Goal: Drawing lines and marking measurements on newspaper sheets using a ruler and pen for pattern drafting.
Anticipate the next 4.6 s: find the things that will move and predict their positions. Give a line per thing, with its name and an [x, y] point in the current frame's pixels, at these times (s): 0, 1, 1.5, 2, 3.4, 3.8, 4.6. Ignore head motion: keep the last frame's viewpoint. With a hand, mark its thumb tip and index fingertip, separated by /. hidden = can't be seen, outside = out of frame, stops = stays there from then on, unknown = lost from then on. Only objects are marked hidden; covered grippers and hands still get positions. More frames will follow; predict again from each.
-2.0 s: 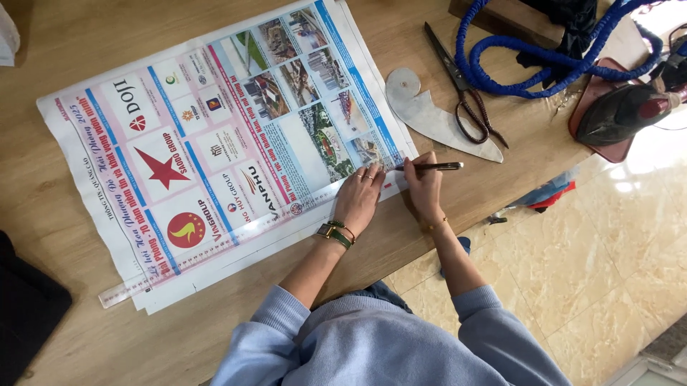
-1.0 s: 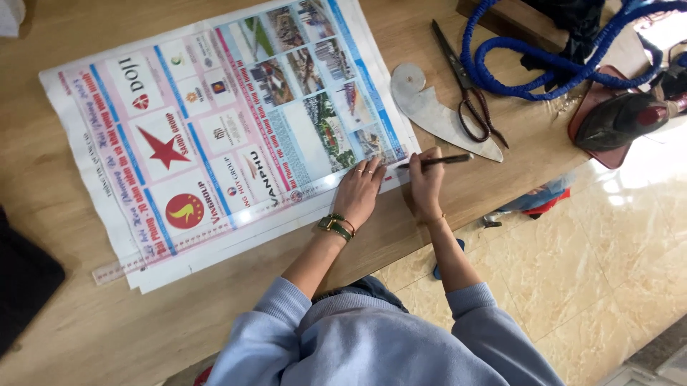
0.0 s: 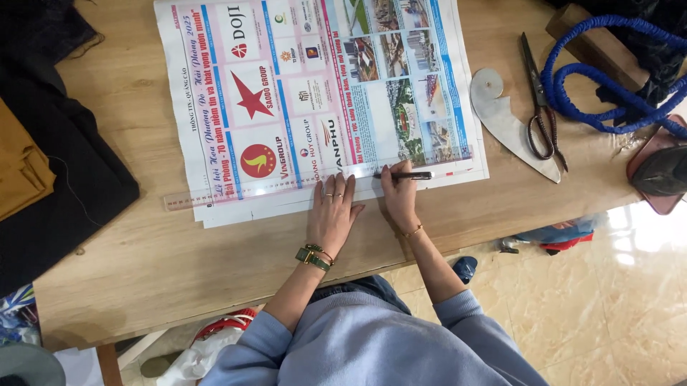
clear plastic ruler with red markings: [320, 184] [316, 178] [317, 178] [318, 178] [295, 34] [301, 35] [296, 24]
black pen: [404, 176] [333, 184] [334, 186] [347, 206] [352, 36] [342, 43] [344, 34]
left hand: [364, 204]/[351, 178] [298, 215]/[281, 191] [301, 215]/[286, 190] [300, 214]/[287, 189] [293, 112]/[282, 91] [271, 68]/[248, 40] [271, 63]/[253, 33]
right hand: [387, 167]/[391, 171] [314, 177]/[319, 182] [317, 179]/[321, 185] [333, 181]/[329, 171] [330, 36]/[346, 26] [322, 44]/[327, 21] [329, 30]/[334, 14]

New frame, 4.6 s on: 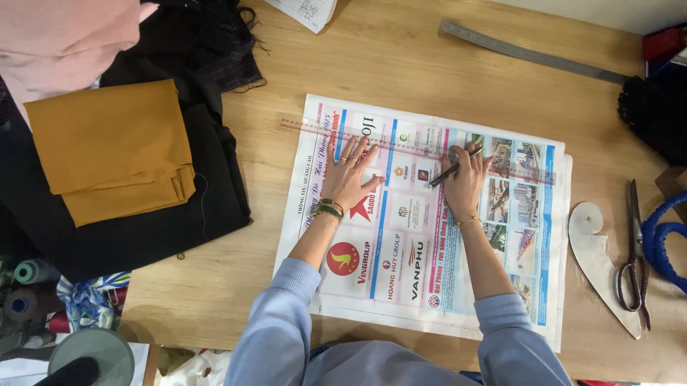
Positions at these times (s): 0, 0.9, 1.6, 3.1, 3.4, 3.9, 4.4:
black pen: [455, 166] [455, 166] [464, 162] [595, 195] [587, 194] [587, 194] [573, 188]
left hand: [384, 178]/[377, 146] [384, 176]/[373, 144] [384, 175]/[374, 143] [491, 185]/[497, 167] [500, 195]/[506, 169] stops
right hand: [442, 159]/[452, 147] [440, 156]/[453, 143] [444, 156]/[469, 147] [584, 180]/[583, 185] [577, 180]/[575, 187] [572, 182]/[575, 186] [556, 177]/[558, 181]

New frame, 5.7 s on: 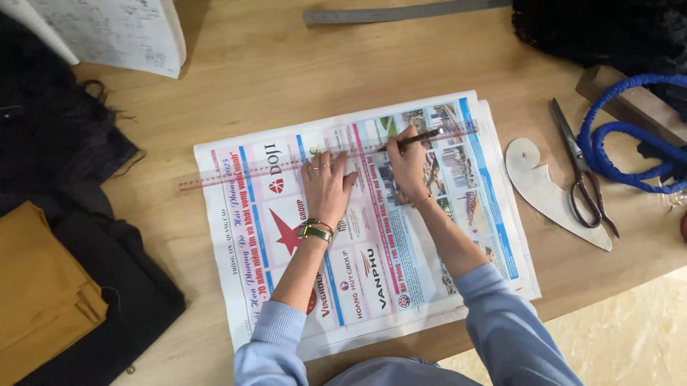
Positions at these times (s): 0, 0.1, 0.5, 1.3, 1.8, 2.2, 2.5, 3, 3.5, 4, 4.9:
clear plastic ruler with red markings: [331, 157] [330, 156] [327, 156] [326, 157] [329, 155] [329, 155] [332, 155] [367, 155] [451, 239] [495, 230] [500, 222]
black pen: [411, 139] [409, 139] [408, 139] [344, 151] [336, 151] [355, 143] [410, 261] [406, 325] [515, 372] [537, 374] [559, 372]
left hand: [357, 174]/[344, 155] [356, 176]/[345, 157] [357, 175]/[347, 156] [301, 180]/[286, 173] [296, 161]/[285, 159] [297, 161]/[286, 159] [303, 164]/[286, 159] [355, 166]/[345, 163] [476, 265]/[465, 262] [487, 202]/[483, 174] [491, 198]/[481, 156]
right hand: [394, 139]/[398, 144] [393, 137]/[396, 143] [388, 141]/[392, 144] [326, 153]/[331, 155] [320, 153]/[323, 157] [338, 153]/[334, 150] [393, 247]/[386, 241] [391, 317]/[392, 306] [499, 346]/[510, 359] [524, 345]/[533, 363] [548, 345]/[557, 367]

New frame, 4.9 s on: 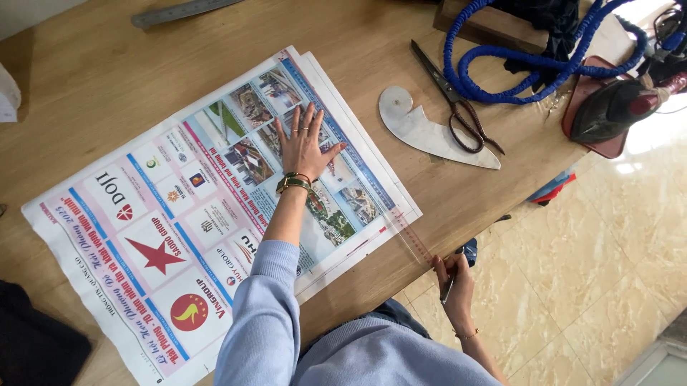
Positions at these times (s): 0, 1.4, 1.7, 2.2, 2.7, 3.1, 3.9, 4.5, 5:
clear plastic ruler with red markings: [359, 163] [360, 161] [359, 157] [361, 160] [352, 157] [353, 159] [356, 161] [329, 158] [329, 152]
black pen: [452, 277] [452, 274] [451, 272] [461, 267] [421, 203] [329, 69] [441, 280] [418, 279] [423, 271]
left hand: [345, 144]/[322, 108] [347, 143]/[323, 109] [351, 149]/[323, 110] [350, 150]/[322, 110] [352, 162]/[322, 111] [357, 163]/[326, 112] [353, 145]/[322, 116] [325, 149]/[296, 108] [322, 148]/[297, 109]
right hand: [438, 257]/[450, 273] [437, 255]/[447, 264] [436, 255]/[446, 264] [453, 247]/[456, 241] [398, 190]/[403, 196] [309, 69]/[316, 76] [432, 257]/[442, 277] [407, 259]/[417, 275] [407, 257]/[420, 267]

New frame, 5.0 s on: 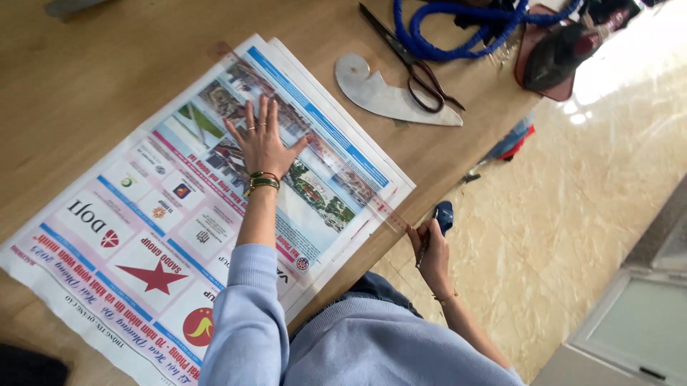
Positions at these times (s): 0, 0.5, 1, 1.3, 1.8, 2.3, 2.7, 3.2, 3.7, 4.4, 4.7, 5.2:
clear plastic ruler with red markings: [316, 142] [314, 141] [314, 146] [315, 144] [316, 148] [334, 162] [332, 161] [273, 204] [232, 212] [236, 206] [232, 201] [230, 199]
black pen: [425, 241] [425, 241] [432, 237] [427, 220] [364, 157] [337, 121] [435, 216] [387, 285] [361, 308] [356, 307] stops
left hand: [308, 138]/[275, 102] [311, 137]/[275, 102] [312, 139]/[274, 103] [323, 153]/[274, 103] [317, 153]/[276, 106] [321, 157]/[276, 106] [321, 154]/[276, 102] [245, 223]/[214, 204] [234, 216]/[210, 194] [233, 207]/[212, 175] stops
right hand: [408, 231]/[421, 237] [407, 230]/[420, 234] [420, 219]/[423, 214] [406, 208]/[407, 207] [341, 154]/[346, 154] [318, 132]/[325, 135] [419, 207]/[410, 204] [371, 271]/[385, 282] [344, 297]/[357, 301] [333, 303]/[349, 304] [334, 302]/[347, 301] [332, 303]/[344, 300]

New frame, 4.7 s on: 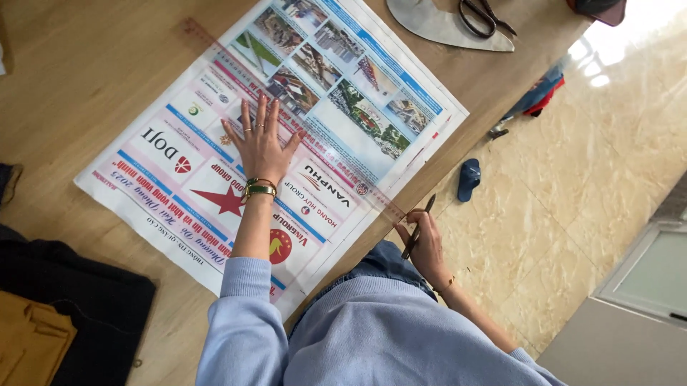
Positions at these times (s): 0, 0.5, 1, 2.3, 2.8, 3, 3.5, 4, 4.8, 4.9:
clear plastic ruler with red markings: [297, 125] [296, 123] [298, 126] [299, 128] [308, 138] [306, 139] [312, 134] stops
black pen: [419, 226] [417, 228] [418, 227] [423, 234] [364, 145] [279, 66] [381, 164] [282, 69] [416, 184] [429, 194]
left hand: [300, 132]/[277, 102] [302, 131]/[278, 101] [305, 130]/[278, 101] [320, 149]/[277, 103] stops
right hand: [396, 225]/[409, 223] [394, 226]/[407, 222] [395, 226]/[407, 222] [403, 216]/[401, 204] [335, 143]/[340, 149] [257, 70]/[268, 79] [357, 166]/[367, 172] [262, 72]/[270, 82] [396, 182]/[393, 185] [410, 185]/[400, 180]

